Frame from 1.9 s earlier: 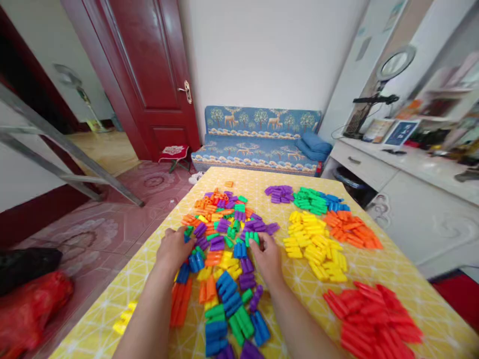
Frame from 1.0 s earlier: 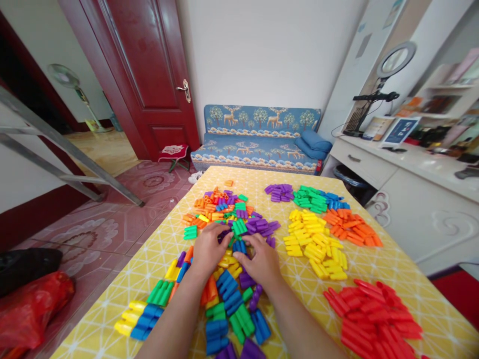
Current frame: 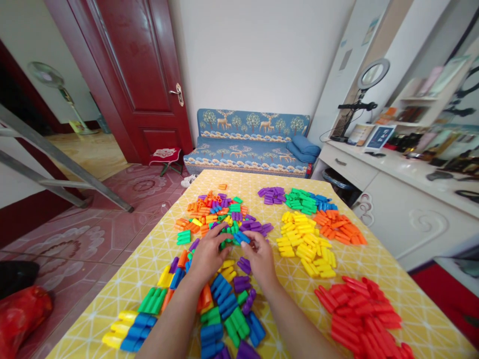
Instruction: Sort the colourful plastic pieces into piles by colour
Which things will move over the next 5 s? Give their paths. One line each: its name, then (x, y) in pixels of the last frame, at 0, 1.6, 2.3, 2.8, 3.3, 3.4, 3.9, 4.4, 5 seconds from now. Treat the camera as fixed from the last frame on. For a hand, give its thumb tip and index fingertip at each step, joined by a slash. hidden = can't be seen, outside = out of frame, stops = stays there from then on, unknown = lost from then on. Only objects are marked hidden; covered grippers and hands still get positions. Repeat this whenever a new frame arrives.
blue plastic piece: (242, 238) (328, 199) hidden hidden hidden hidden hidden hidden hidden
green plastic piece: (233, 232) (233, 232) (236, 242) (247, 243) (291, 182) (303, 186) (299, 194) (296, 192) hidden
bunch of purple plastic pieces: hidden hidden hidden hidden hidden (253, 231) (253, 231) (253, 231) (243, 232)
left hand: (228, 247)/(235, 238) (227, 246)/(234, 239) (226, 249)/(232, 249) (228, 248)/(237, 245) (228, 247)/(236, 245) (229, 247)/(236, 245) (229, 247)/(237, 241) (229, 248)/(235, 233) (229, 250)/(233, 232)
right hand: (245, 242)/(243, 234) (329, 187)/(326, 189) (242, 253)/(240, 235) (250, 243)/(248, 241) (295, 184)/(296, 181) (305, 187)/(307, 185) (305, 191)/(306, 196) (298, 190)/(298, 190) (241, 239)/(242, 223)

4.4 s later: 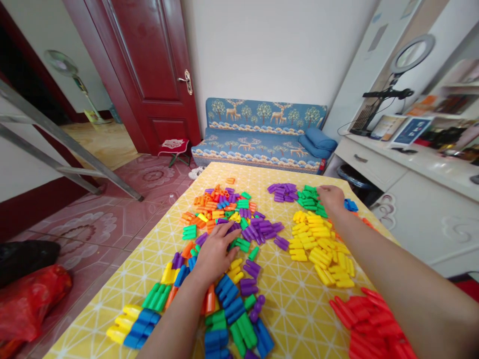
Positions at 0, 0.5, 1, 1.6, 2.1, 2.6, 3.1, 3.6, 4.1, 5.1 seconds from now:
bunch of purple plastic pieces: (262, 230) (251, 232) (251, 234) (244, 232) (247, 232) (248, 234) (250, 238) (249, 234) (251, 235) (260, 241)
orange plastic piece: (231, 181) (231, 181) (231, 181) (231, 181) (231, 181) (231, 181) (231, 181) (234, 180) (250, 193) hidden
left hand: (236, 248)/(243, 231) (236, 249)/(241, 230) (236, 246)/(238, 240) (237, 246)/(242, 237) (223, 204)/(221, 195) (228, 210)/(224, 204) (247, 224)/(249, 214) (241, 186)/(234, 177) (251, 198)/(250, 196) (257, 247)/(263, 247)
right hand: (313, 189)/(313, 188) (249, 238)/(251, 222) (255, 242)/(257, 227) (248, 247)/(248, 227) (250, 244)/(249, 229) (250, 242)/(249, 229) (250, 242)/(248, 231) (251, 243)/(249, 231) (251, 242)/(249, 230) (275, 234)/(267, 227)

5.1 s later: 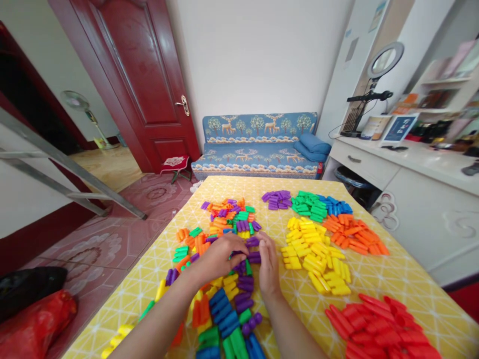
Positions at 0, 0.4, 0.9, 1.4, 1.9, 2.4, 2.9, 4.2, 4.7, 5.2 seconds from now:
bunch of purple plastic pieces: (250, 251) (239, 255) (235, 254) (233, 249) (230, 247) (228, 254) (228, 255) (258, 210) (271, 206) (269, 210)
left hand: (246, 258)/(253, 258) (233, 266)/(242, 244) (233, 261)/(240, 244) (238, 262)/(235, 235) (228, 253)/(230, 235) (230, 251)/(230, 242) (229, 250)/(229, 244) stops
right hand: (264, 243)/(257, 237) (253, 259)/(249, 239) (244, 260)/(242, 245) (242, 250)/(244, 243) (241, 251)/(243, 244) (235, 259)/(236, 254) (231, 269)/(230, 259) (259, 209)/(264, 208) (272, 200)/(273, 204) (265, 213)/(267, 208)

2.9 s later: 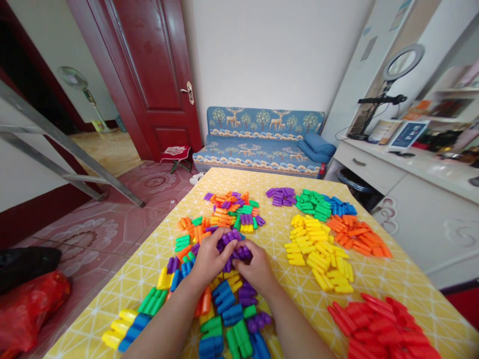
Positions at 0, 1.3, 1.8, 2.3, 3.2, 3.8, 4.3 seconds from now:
bunch of purple plastic pieces: (237, 246) (267, 204) (277, 201) (276, 205) (277, 204) hidden hidden
purple plastic piece: hidden (229, 238) (229, 239) (229, 237) (246, 245) (282, 196) (283, 197)
right hand: (236, 261)/(235, 250) (267, 203)/(271, 202) (278, 196)/(278, 200) (271, 208)/(273, 203) (245, 249)/(243, 243) (280, 192)/(283, 194) (285, 195)/(284, 193)

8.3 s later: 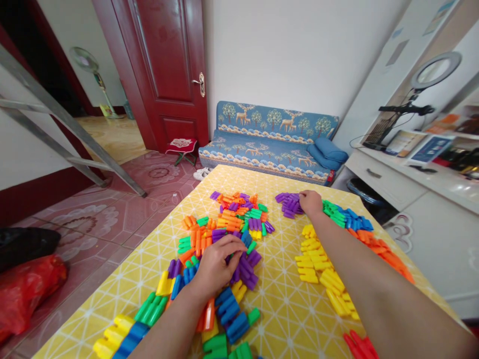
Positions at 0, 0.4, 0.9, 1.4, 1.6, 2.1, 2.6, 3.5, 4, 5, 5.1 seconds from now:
small green plastic pieces: (254, 316) (254, 316) (254, 316) (254, 316) (254, 316) (259, 318) (260, 268) (258, 266) (262, 262) (282, 239) (309, 210)
blue plastic piece: hidden hidden hidden hidden hidden (246, 241) (245, 257) hidden hidden hidden hidden
left hand: (241, 252)/(250, 253) (240, 252)/(249, 252) (239, 253)/(249, 253) (239, 253)/(249, 253) (240, 253)/(249, 254) (239, 253)/(248, 253) (250, 268)/(251, 248) (252, 267)/(256, 257) (247, 259)/(248, 257) stops
right hand: (302, 196)/(298, 196) (277, 200)/(275, 195) (257, 256)/(247, 241) (252, 257)/(244, 249) (249, 259)/(242, 253) (268, 325)/(253, 320) (250, 270)/(252, 268) (251, 271)/(249, 266) (253, 267)/(257, 253) (276, 245)/(271, 244) (304, 215)/(301, 207)

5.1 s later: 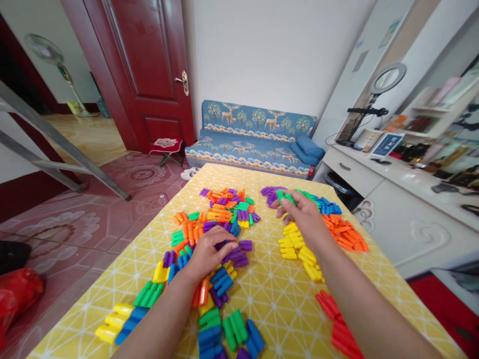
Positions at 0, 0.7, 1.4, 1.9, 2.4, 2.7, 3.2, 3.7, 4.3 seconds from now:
heap of mixed plastic pieces: (231, 335) (231, 335) (231, 335) (231, 335) (226, 293) (234, 251) (238, 259) stops
blue plastic piece: hidden hidden hidden hidden hidden (237, 239) (231, 229) (230, 230) (234, 233)
left hand: (237, 245)/(238, 244) (237, 244)/(239, 244) (237, 244)/(238, 245) (234, 241)/(237, 245) (228, 234)/(232, 239) (229, 234)/(233, 236) (224, 231)/(228, 225) (226, 237)/(230, 224) (237, 245)/(234, 226)
right hand: (280, 200)/(279, 194) (327, 191)/(325, 194) (325, 186)/(319, 192) (234, 310)/(230, 288) (224, 337)/(212, 311) (228, 259)/(226, 247) (242, 227)/(237, 217) (239, 232)/(240, 228) (238, 237)/(238, 229)

